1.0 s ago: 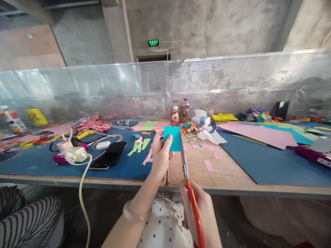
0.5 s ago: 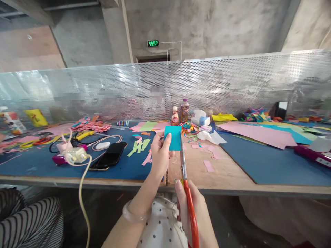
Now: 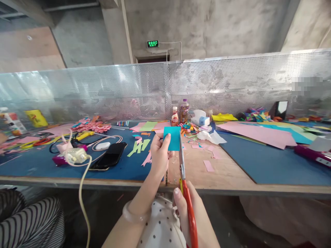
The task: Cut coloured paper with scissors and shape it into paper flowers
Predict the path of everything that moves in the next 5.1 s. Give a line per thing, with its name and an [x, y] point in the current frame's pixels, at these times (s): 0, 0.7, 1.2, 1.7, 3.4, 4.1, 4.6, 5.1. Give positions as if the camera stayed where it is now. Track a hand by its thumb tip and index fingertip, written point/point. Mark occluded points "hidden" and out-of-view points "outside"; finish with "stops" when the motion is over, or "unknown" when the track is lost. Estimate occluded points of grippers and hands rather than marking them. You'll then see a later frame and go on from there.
small turquoise paper square: [172, 138] [177, 141] [183, 145] [183, 144] [177, 139] [175, 139] [172, 138] [170, 137]
red and yellow handled scissors: [185, 186] [188, 188] [192, 185] [193, 184] hidden [196, 183] [192, 184] [192, 185]
left hand: [170, 135]/[168, 139] [175, 137]/[171, 142] [181, 140]/[179, 142] [183, 140]/[180, 141] [174, 136]/[171, 142] [173, 137]/[170, 143] [170, 136]/[169, 141] [168, 136]/[166, 140]
right hand: [174, 187]/[176, 196] [175, 189]/[175, 197] [184, 182]/[181, 198] [185, 181]/[181, 196] unknown

